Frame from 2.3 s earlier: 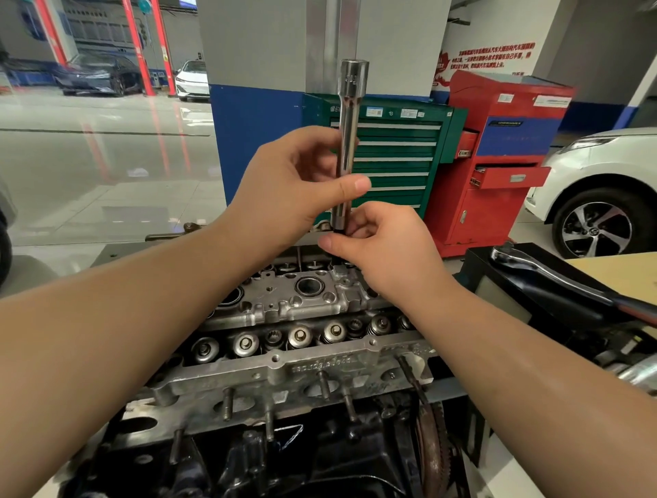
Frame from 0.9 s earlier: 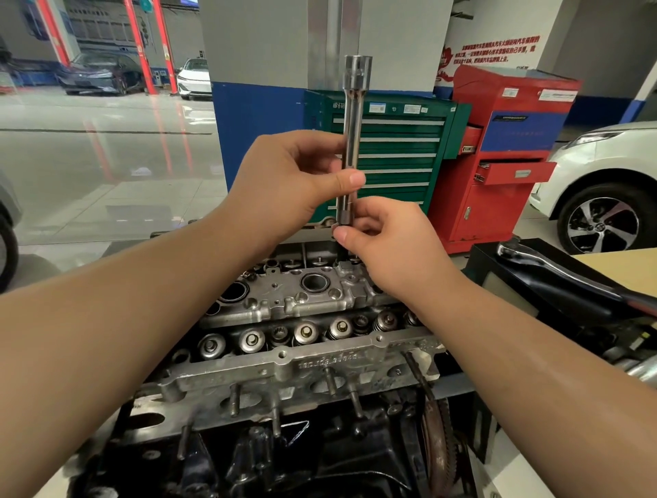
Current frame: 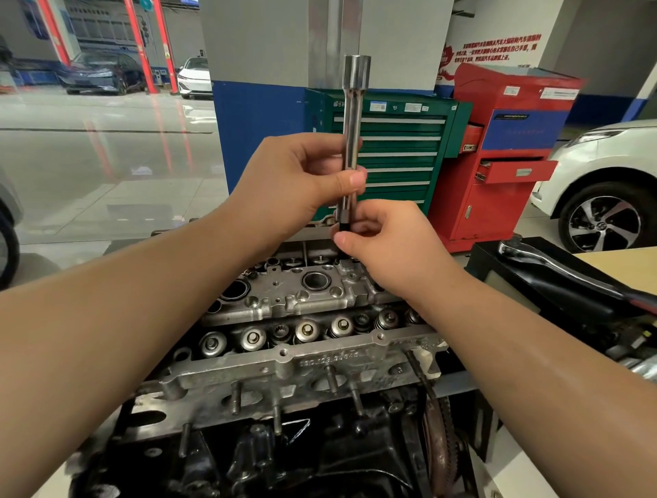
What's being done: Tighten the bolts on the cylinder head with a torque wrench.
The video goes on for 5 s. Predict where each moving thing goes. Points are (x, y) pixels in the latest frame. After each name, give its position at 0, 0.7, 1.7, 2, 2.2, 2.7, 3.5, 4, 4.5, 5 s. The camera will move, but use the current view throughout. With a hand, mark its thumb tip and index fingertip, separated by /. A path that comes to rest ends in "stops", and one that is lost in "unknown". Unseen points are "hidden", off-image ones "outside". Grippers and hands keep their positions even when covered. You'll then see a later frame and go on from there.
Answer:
left hand: (359, 181)/(366, 148) (367, 179)/(355, 162) (360, 184)/(370, 153) (370, 180)/(363, 154) (357, 174)/(362, 145) (360, 166)/(364, 138) (343, 168)/(361, 129) (364, 171)/(369, 136) (371, 174)/(361, 143) (375, 180)/(365, 156)
right hand: (333, 233)/(336, 229) (324, 234)/(351, 232) (332, 234)/(337, 230) (323, 230)/(347, 233) (332, 235)/(339, 235) (333, 229)/(339, 222) (341, 223)/(333, 212) (334, 222)/(342, 219) (337, 224)/(347, 213) (322, 225)/(353, 223)

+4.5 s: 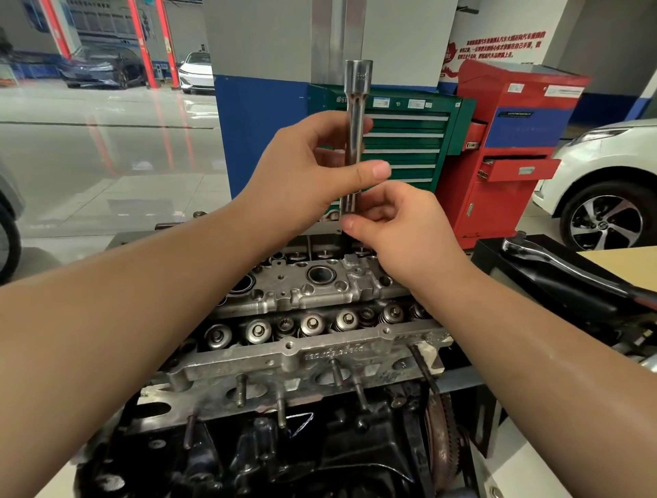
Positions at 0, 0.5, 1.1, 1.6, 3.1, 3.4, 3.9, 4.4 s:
chrome extension bar with socket bit: (353, 150) (362, 150) (358, 149) (357, 152) (354, 159) (362, 155) (364, 160) (356, 162)
left hand: (377, 168)/(367, 136) (382, 173)/(372, 149) (361, 162)/(367, 142) (366, 169)/(375, 140) (362, 154)/(365, 119) (391, 28)/(382, 72) (395, 76)/(380, 103) (385, 74)/(366, 104)
right hand: (341, 218)/(352, 207) (327, 219)/(358, 218) (334, 213)/(349, 215) (338, 214)/(344, 214) (342, 217)/(342, 217) (342, 218)/(344, 217) (337, 209)/(349, 218) (333, 213)/(347, 221)

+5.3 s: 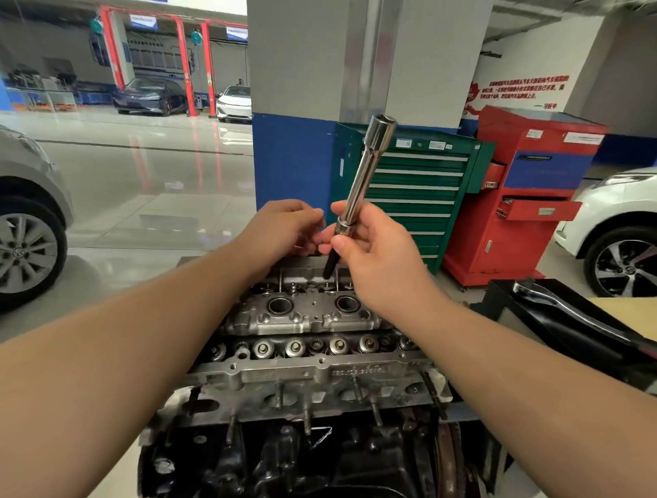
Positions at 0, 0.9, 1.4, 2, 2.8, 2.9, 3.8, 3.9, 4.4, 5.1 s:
chrome extension bar with socket bit: (355, 198) (317, 194) (317, 196) (318, 196) (318, 198) (319, 198) (325, 200) (326, 201) (324, 200) (315, 203)
left hand: (323, 214)/(325, 229) (326, 166)/(334, 159) (347, 187)/(346, 175) (339, 180)/(329, 164) (323, 177)/(329, 159) (331, 174)/(331, 158) (342, 177)/(328, 166) (343, 177)/(323, 175) (327, 169)/(341, 174) (326, 105)/(340, 149)
right hand: (335, 239)/(329, 213) (308, 255)/(302, 238) (308, 250)/(303, 237) (311, 245)/(307, 227) (313, 248)/(308, 229) (302, 248)/(315, 232) (299, 250)/(307, 234) (299, 250)/(307, 236) (301, 246)/(316, 235) (312, 253)/(300, 237)

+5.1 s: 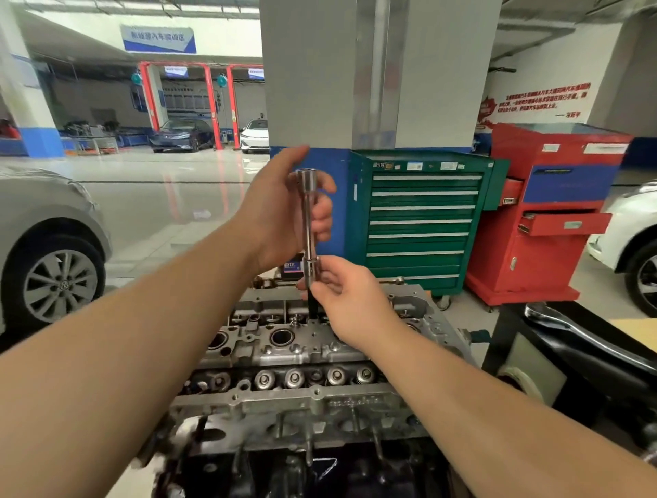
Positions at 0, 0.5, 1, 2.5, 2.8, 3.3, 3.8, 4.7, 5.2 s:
left hand: (315, 155)/(328, 193) (317, 165)/(329, 202) (342, 159)/(339, 194) (325, 168)/(339, 196) (325, 165)/(343, 199) (325, 160)/(322, 190) (342, 199)/(320, 190) (324, 220)/(321, 191) (317, 223)/(320, 211)
right hand: (312, 285)/(299, 272) (300, 286)/(303, 282) (316, 289)/(317, 289) (307, 298)/(301, 284) (300, 299)/(313, 292) (296, 301)/(314, 291) (293, 302)/(316, 303) (298, 304)/(302, 301) (302, 303)/(304, 299)

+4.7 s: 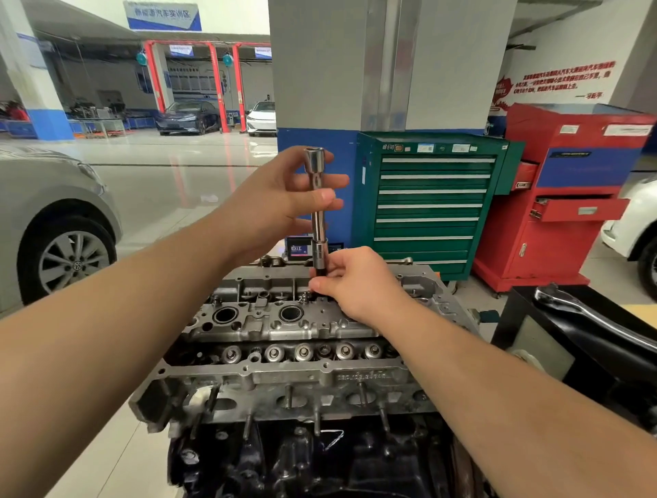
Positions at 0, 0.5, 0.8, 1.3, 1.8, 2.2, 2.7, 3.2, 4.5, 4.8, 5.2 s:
left hand: (334, 196)/(331, 167) (326, 200)/(330, 187) (329, 208)/(327, 196) (330, 208)/(331, 185) (340, 183)/(320, 175) (353, 153)/(350, 171) (325, 133)/(332, 164) (344, 144)/(338, 175) (340, 252)/(332, 227) (336, 259)/(325, 238) (337, 254)/(331, 235)
right hand: (306, 282)/(311, 279) (311, 281)/(312, 277) (309, 278)/(310, 272) (307, 274)/(307, 263) (304, 264)/(313, 264) (302, 264)/(326, 260) (303, 271)/(318, 261) (320, 271)/(311, 260) (330, 162)/(305, 164) (303, 160)/(357, 161) (297, 169)/(359, 160)

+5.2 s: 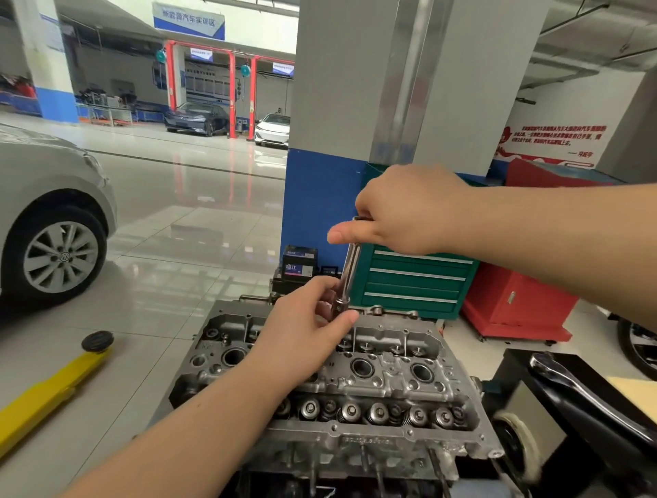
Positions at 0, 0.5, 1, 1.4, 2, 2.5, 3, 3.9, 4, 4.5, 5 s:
left hand: (353, 310)/(352, 295) (358, 309)/(347, 300) (361, 310)/(342, 299) (341, 303)/(345, 301) (348, 314)/(345, 302) (340, 315)/(342, 290) (346, 311)/(341, 299) (345, 310)/(342, 299) (340, 312)/(346, 302) (345, 312)/(351, 299) (346, 304)/(348, 294)
right hand: (330, 231)/(387, 226) (311, 218)/(343, 226) (349, 180)/(355, 226) (337, 198)/(337, 241) (326, 209)/(332, 249) (360, 205)/(320, 216) (334, 253)/(337, 233) (333, 267)/(339, 253) (345, 273)/(334, 253) (350, 242)/(346, 214) (346, 242)/(343, 216)

